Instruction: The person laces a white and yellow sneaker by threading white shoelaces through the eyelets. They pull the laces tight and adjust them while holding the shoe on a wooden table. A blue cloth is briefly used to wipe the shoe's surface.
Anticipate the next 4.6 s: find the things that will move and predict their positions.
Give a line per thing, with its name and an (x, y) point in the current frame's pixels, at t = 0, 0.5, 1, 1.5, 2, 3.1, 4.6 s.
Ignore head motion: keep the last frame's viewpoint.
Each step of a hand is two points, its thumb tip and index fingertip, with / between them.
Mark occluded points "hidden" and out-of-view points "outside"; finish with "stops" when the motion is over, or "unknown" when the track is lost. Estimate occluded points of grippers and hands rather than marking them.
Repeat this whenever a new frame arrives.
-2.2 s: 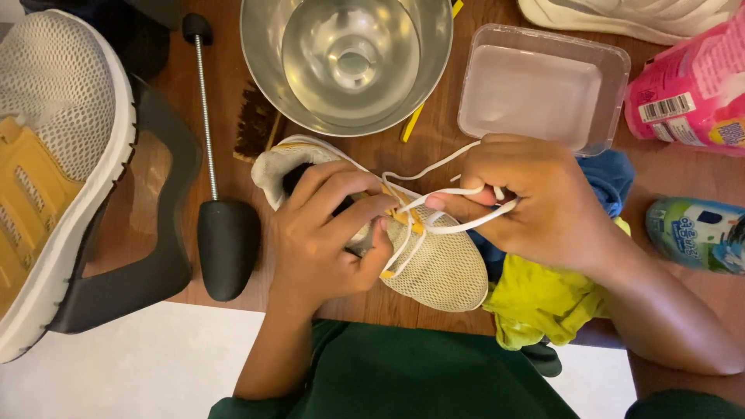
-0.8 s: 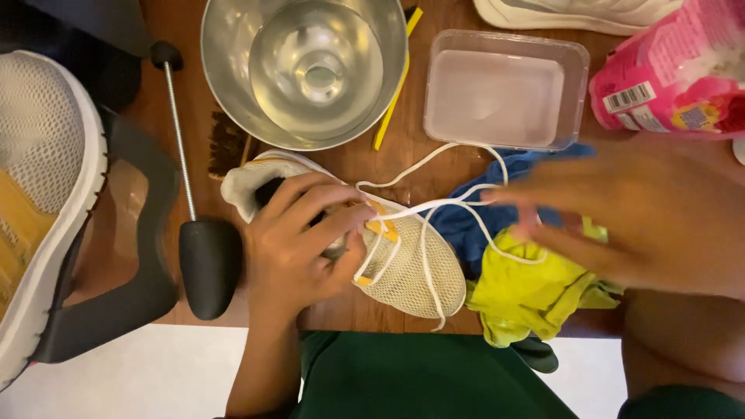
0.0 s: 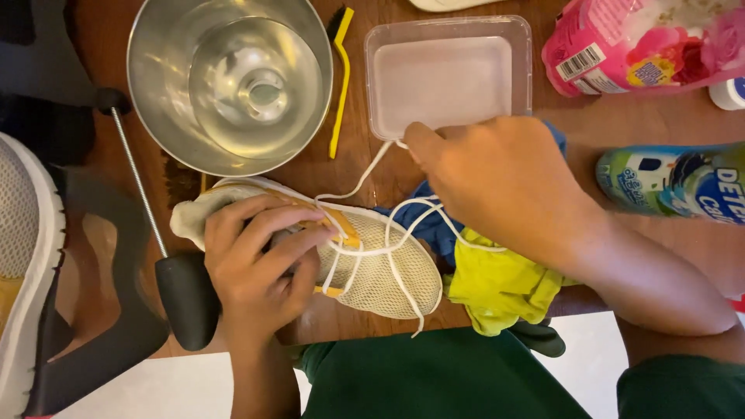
white and yellow sneaker: (320, 247) (320, 249) (316, 257) (303, 259) (297, 251) (275, 259) (274, 261)
white shoelace: (390, 198) (321, 288) (399, 192) (359, 251) (359, 240) (357, 252) (342, 235)
left hand: (296, 236)/(329, 233) (315, 250)/(311, 232) (341, 239)/(345, 242) (334, 280)/(335, 286) (364, 273)/(328, 274) (350, 359)/(347, 355) (295, 285)/(289, 287)
right hand: (441, 151)/(434, 146) (446, 353)/(426, 377) (488, 290)/(503, 274) (370, 249)/(356, 229) (410, 257)/(339, 297) (370, 368)/(351, 326) (337, 305)/(350, 306)

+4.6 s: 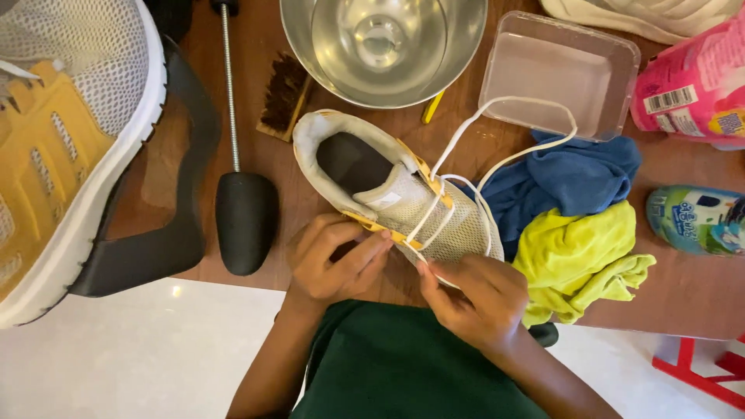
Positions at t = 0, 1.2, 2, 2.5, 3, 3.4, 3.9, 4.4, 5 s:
white shoelace: (448, 198) (445, 196) (444, 193) (441, 188) (440, 184) (441, 184) (443, 183) (440, 179) (437, 179)
left hand: (386, 235)/(388, 233) (393, 247)/(388, 239) (386, 245)/(382, 239) (383, 239)/(379, 240) (393, 234)/(383, 229) (387, 239)/(384, 236) (386, 232)/(392, 237) (388, 238)/(379, 231) (395, 239)/(404, 241)
right hand: (422, 264)/(434, 268) (412, 265)/(421, 270) (396, 257)/(412, 261) (415, 246)/(420, 250) (411, 242)/(414, 241) (420, 247)/(420, 245) (425, 249)/(417, 246) (422, 241)/(417, 235) (435, 245)/(430, 242)

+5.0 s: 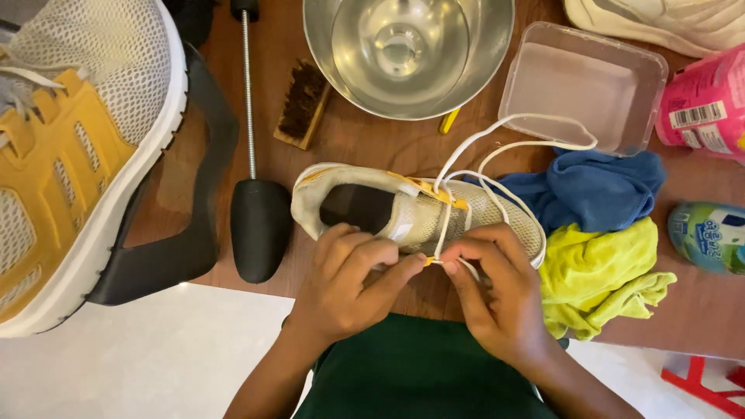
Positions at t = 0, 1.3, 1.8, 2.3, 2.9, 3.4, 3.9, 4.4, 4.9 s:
white and yellow sneaker: (413, 218) (416, 219) (415, 220) (417, 222) (418, 227) (418, 229) (427, 229) (430, 222) (423, 224)
white shoelace: (454, 192) (452, 194) (451, 195) (453, 197) (454, 200) (455, 202) (460, 200) (462, 200) (466, 204)
left hand: (411, 253)/(420, 256) (414, 254)/(405, 255) (414, 254)/(410, 257) (410, 254)/(409, 259) (405, 255)/(410, 262) (394, 263)/(416, 271) (409, 250)/(420, 254) (388, 259)/(378, 289) (412, 288)/(389, 291)
right hand: (451, 260)/(446, 256) (439, 261)/(442, 259) (442, 260)/(438, 262) (436, 263)/(431, 263) (435, 267)/(432, 271) (438, 266)/(435, 269) (435, 273)/(446, 269) (459, 281)/(468, 265) (490, 228)/(503, 208)

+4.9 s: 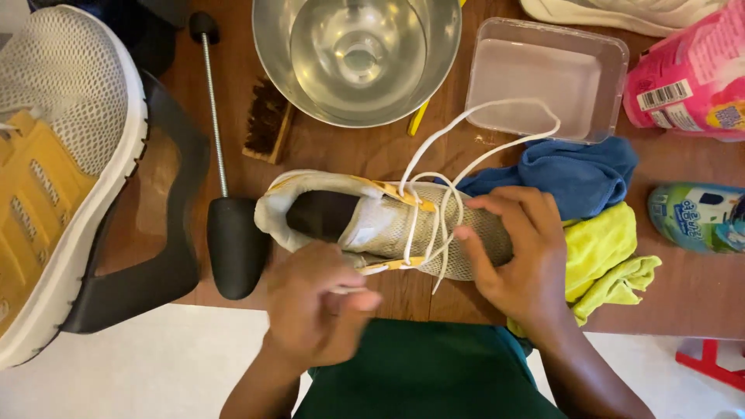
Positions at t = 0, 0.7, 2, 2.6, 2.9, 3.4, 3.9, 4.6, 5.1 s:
white and yellow sneaker: (387, 227) (387, 227) (401, 219) (389, 230) (380, 228) stops
white shoelace: (425, 204) (437, 196) (484, 151) (526, 194) (542, 200) (524, 162) (437, 190) (497, 191) (509, 172)
blue cloth: (567, 177) (567, 177) (567, 177) (567, 177) (574, 171) (691, 175) (605, 168) (586, 171) (626, 162)
left hand: (374, 292)/(355, 296) (398, 242)/(413, 259) (470, 210)/(443, 197) (497, 203)/(517, 165) (498, 170)/(494, 123) (511, 197)/(564, 163) (503, 192)/(524, 182) (522, 189)/(523, 187) (507, 175)/(519, 152)
right hand: (458, 226)/(471, 204) (481, 193)/(465, 164) (562, 145)/(569, 146) (603, 230)/(571, 225) (589, 189)/(589, 178) (708, 190)/(657, 204) (537, 190)/(521, 167) (545, 202)/(542, 193) (571, 181)/(546, 167)

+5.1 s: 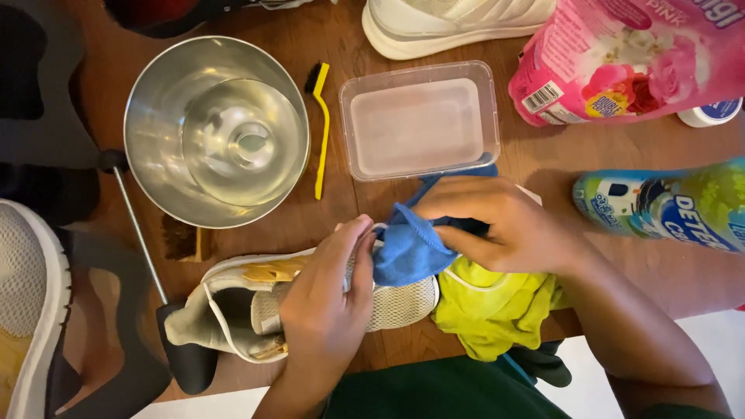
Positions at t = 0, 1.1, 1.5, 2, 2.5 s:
white shoelace: (377, 233) (379, 277) (268, 326) (302, 294) (284, 299)
blue cloth: (419, 235) (383, 278) (304, 317) stops
left hand: (370, 239)/(363, 222) (351, 257)/(357, 249) (261, 413)/(286, 402) (246, 363)/(251, 369) (280, 410)/(285, 384)
right hand: (427, 232)/(402, 224) (501, 247)/(553, 269) (476, 322)/(452, 275) (359, 350)/(336, 314) (302, 367)/(329, 360)

